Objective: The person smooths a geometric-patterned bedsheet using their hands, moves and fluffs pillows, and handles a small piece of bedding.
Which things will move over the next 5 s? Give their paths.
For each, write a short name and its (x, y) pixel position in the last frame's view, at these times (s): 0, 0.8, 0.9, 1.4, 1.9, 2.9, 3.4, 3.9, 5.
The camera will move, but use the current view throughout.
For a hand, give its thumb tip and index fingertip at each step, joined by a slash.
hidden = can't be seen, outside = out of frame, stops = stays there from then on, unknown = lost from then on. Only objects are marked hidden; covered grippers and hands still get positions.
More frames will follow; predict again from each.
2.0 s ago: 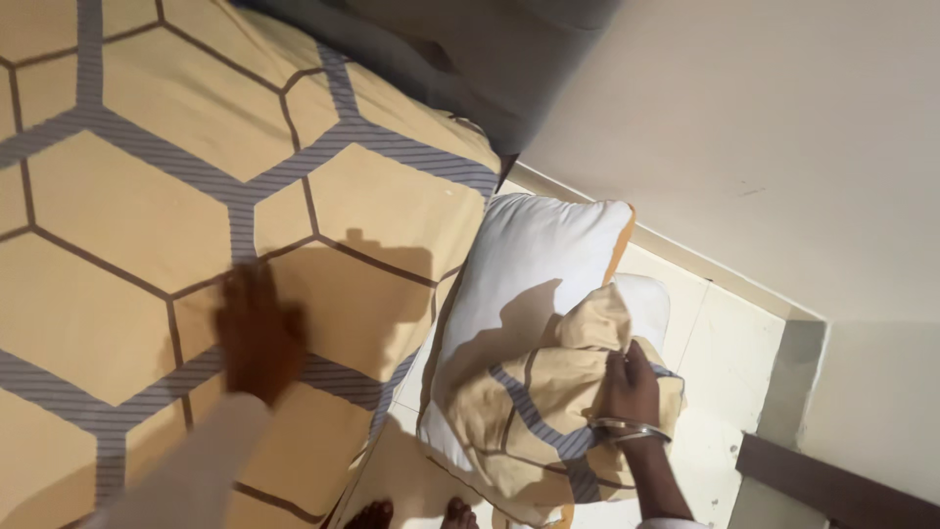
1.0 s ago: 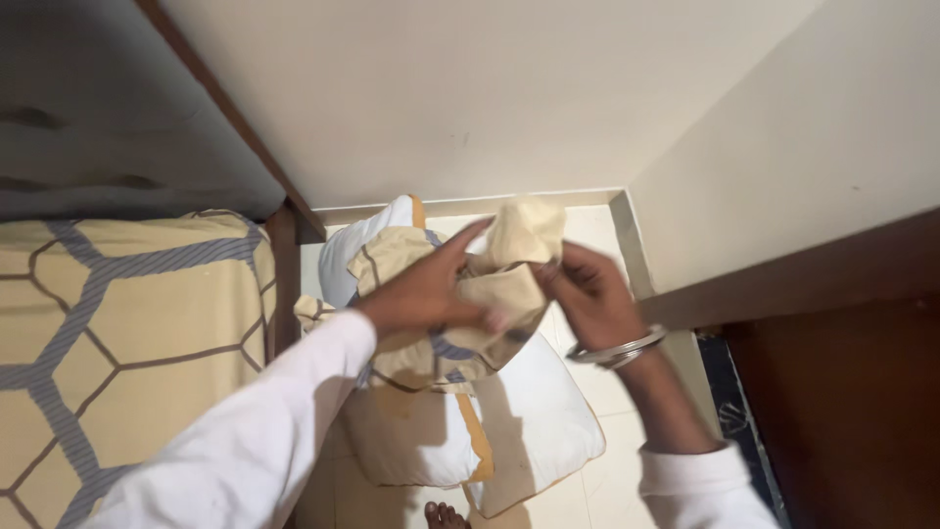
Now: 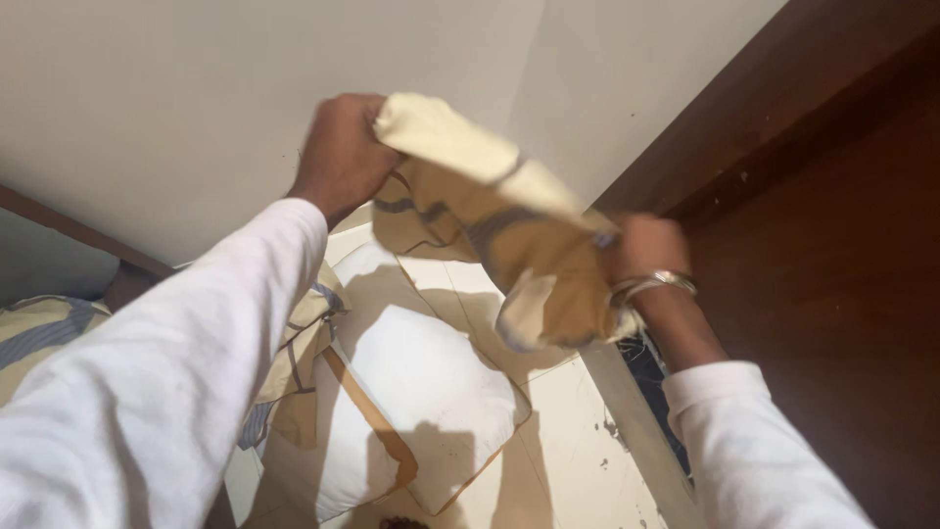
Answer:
yellow patterned pillowcase: (499, 220) (496, 253) (492, 257) (399, 351) outside outside outside stops
yellow patterned pillowcase: (297, 353) (297, 353) (297, 353) (297, 353) (297, 353) (297, 353) (282, 336) (285, 330) (466, 156)
left hand: (414, 149)/(417, 140) (365, 184)/(365, 179) (345, 199)/(338, 194) (299, 369)/(291, 298) outside outside (136, 518)/(85, 507) (268, 384)/(237, 347) (382, 64)/(393, 70)
right hand: (587, 258)/(593, 244) (602, 264)/(601, 260) (612, 250)/(606, 253) (306, 357)/(292, 291) (32, 468)/(49, 421) (104, 477)/(98, 436) (300, 371)/(307, 340) (323, 273)/(317, 277) (564, 152)/(574, 107)

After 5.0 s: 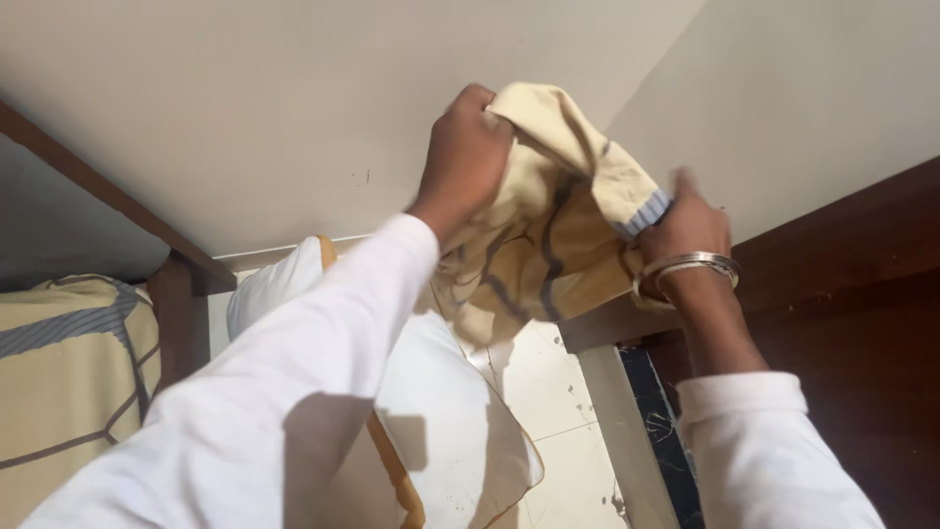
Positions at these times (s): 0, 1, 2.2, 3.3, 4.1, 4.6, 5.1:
yellow patterned pillowcase: (543, 213) (539, 285) outside outside stops
white pillow with tan trim: (316, 397) (316, 397) (316, 397) (313, 372) (85, 499) outside outside
left hand: (500, 119)/(505, 124) (576, 258)/(569, 176) outside (190, 446)/(175, 423) outside outside outside
right hand: (643, 231)/(660, 188) (640, 178)/(651, 136) (152, 362)/(170, 328) (324, 370)/(354, 353) (314, 414)/(291, 414) (32, 525)/(45, 421) (232, 356)/(243, 295)

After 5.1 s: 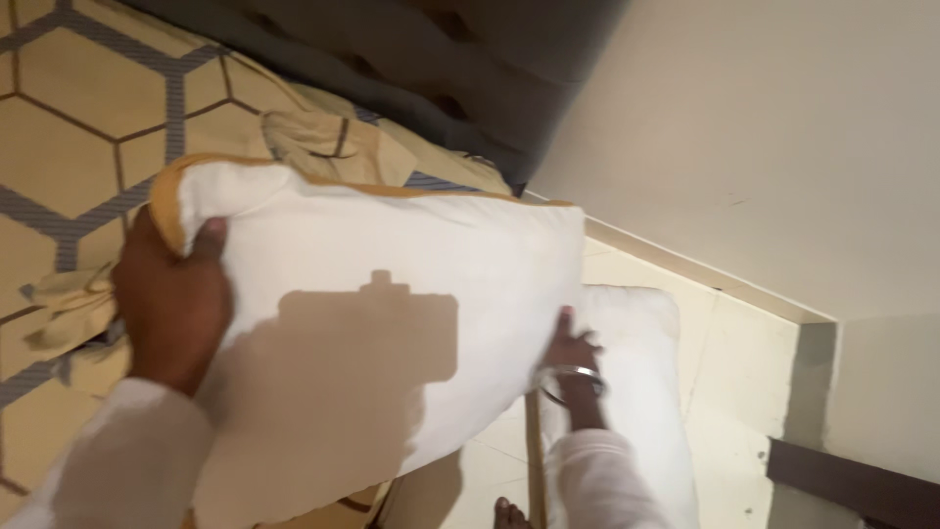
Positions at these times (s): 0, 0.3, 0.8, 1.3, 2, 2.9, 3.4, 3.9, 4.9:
white pillow with tan trim: (367, 338) (382, 336) (392, 317) (400, 317) (408, 318) (420, 314) (385, 313) (378, 315) (390, 321)
left hand: (215, 224)/(191, 207) (266, 239)/(218, 205) (469, 302)/(464, 248) (464, 299)/(464, 254) (464, 304)/(466, 257) (428, 312)/(423, 264) (367, 318)/(350, 266) (361, 299)/(318, 250) (242, 313)/(185, 301)
right hand: (530, 325)/(566, 284) (452, 310)/(496, 256) (634, 312)/(660, 320) (494, 423)/(523, 382) (475, 399)/(503, 342) (443, 353)/(461, 301) (376, 319)/(385, 264) (588, 259)/(612, 249) (481, 289)/(481, 255)

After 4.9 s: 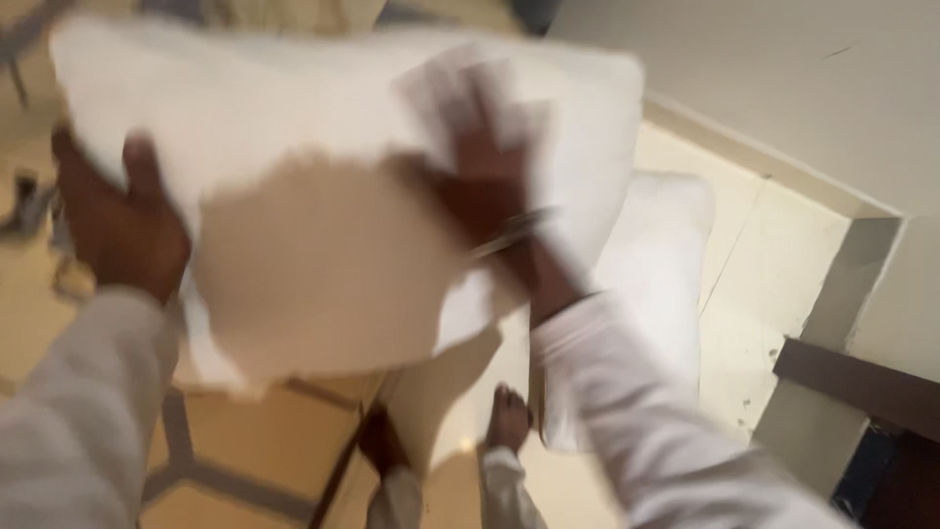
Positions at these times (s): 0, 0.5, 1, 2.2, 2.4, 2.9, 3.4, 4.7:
white pillow with tan trim: (352, 198) (347, 258) (331, 259) (265, 347) (275, 357) (230, 363) (255, 355) (287, 331)
left hand: (139, 164)/(55, 141) (502, 441)/(494, 437) (517, 454)/(508, 452) (4, 337)/(8, 315) (3, 345)/(9, 326) outside (209, 276)/(204, 231) (242, 274)/(238, 226)
right hand: (467, 167)/(470, 122) (668, 288)/(666, 268) (682, 167)/(635, 163) (548, 212)/(606, 144) (51, 425)/(60, 300) (470, 241)/(516, 193) (292, 316)/(306, 272) (366, 305)/(396, 229)

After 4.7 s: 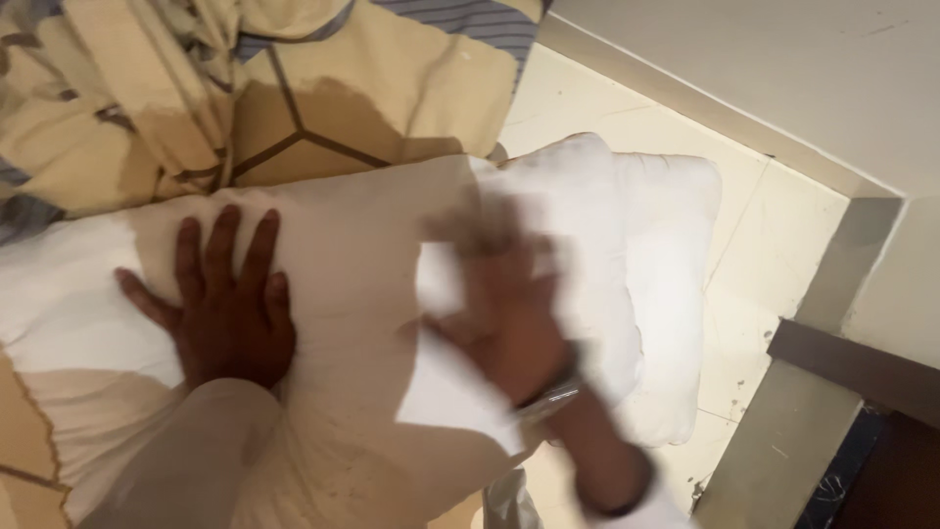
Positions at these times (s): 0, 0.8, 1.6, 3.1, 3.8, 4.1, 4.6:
white pillow with tan trim: (331, 345) (329, 353) (284, 377) outside outside outside outside
left hand: (275, 281)/(267, 222) (247, 276)/(239, 218) (197, 281)/(189, 222) outside outside outside outside
right hand: (426, 322)/(464, 233) (557, 263)/(599, 210) (606, 371)/(636, 327) outside outside outside outside

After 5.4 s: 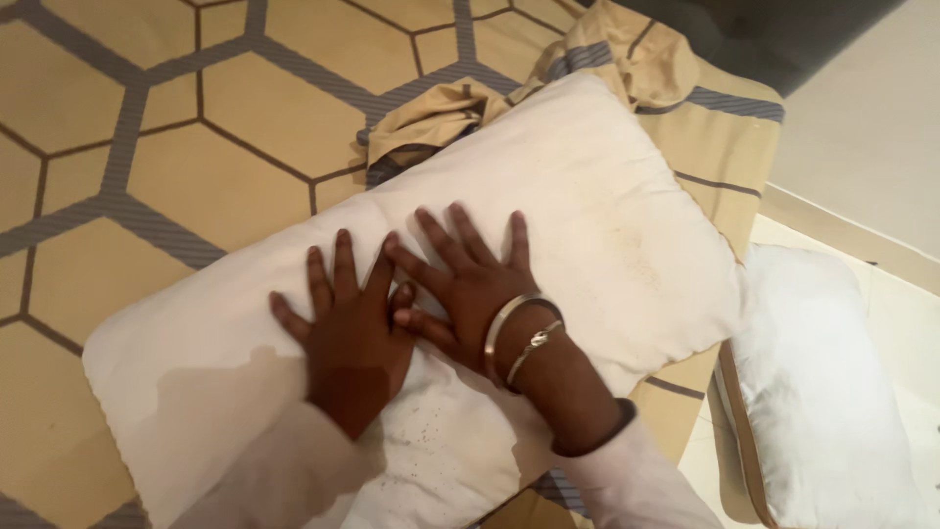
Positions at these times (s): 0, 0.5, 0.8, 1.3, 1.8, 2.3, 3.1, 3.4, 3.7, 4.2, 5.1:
white pillow with tan trim: (426, 316) (405, 329) (383, 340) (371, 335) (384, 329) (371, 317) (397, 270) (397, 268) (406, 277) (393, 293) (359, 301)
left hand: (411, 296)/(389, 238) (408, 301)/(383, 239) (404, 308)/(400, 246) (404, 306)/(397, 244) (403, 314)/(399, 250) (505, 256)/(492, 185) (501, 252)/(490, 184) (498, 251)/(488, 182) (499, 249)/(488, 182) (499, 248)/(483, 188) (495, 235)/(484, 172)
right hand: (412, 309)/(410, 233) (536, 252)/(580, 187) (439, 317)/(459, 243) (629, 269)/(656, 233) (642, 190)/(677, 182) (599, 198)/(604, 200) (563, 107)/(568, 106) (640, 112)/(630, 118) (713, 216)/(738, 208) (461, 182)/(471, 130) (582, 215)/(612, 184)

